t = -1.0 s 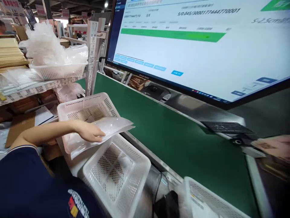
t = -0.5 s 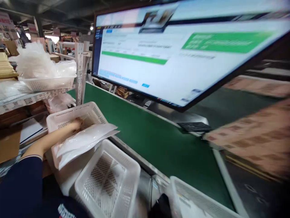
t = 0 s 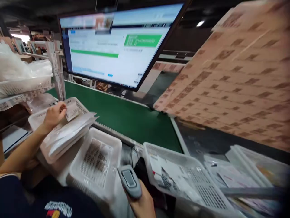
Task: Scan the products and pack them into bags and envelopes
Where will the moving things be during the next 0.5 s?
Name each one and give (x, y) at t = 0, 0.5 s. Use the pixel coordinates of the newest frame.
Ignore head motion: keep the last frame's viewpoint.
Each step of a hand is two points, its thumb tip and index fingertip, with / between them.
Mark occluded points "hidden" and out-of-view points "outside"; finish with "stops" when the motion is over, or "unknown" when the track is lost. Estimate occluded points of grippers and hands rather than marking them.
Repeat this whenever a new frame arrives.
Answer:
small clear product packet: (72, 113) (95, 153)
left hand: (67, 111)/(67, 110) (90, 150)/(91, 147)

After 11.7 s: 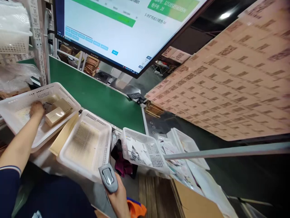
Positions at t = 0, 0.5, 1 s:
gray handheld barcode scanner: (108, 178) (105, 189) (99, 190)
product in clear plastic bag: (47, 110) (43, 115) (41, 117)
left hand: (43, 110)/(40, 107) (40, 109)/(40, 108) (35, 109)/(34, 107)
right hand: (106, 182)/(106, 172) (105, 195)/(102, 179) (100, 198)/(97, 180)

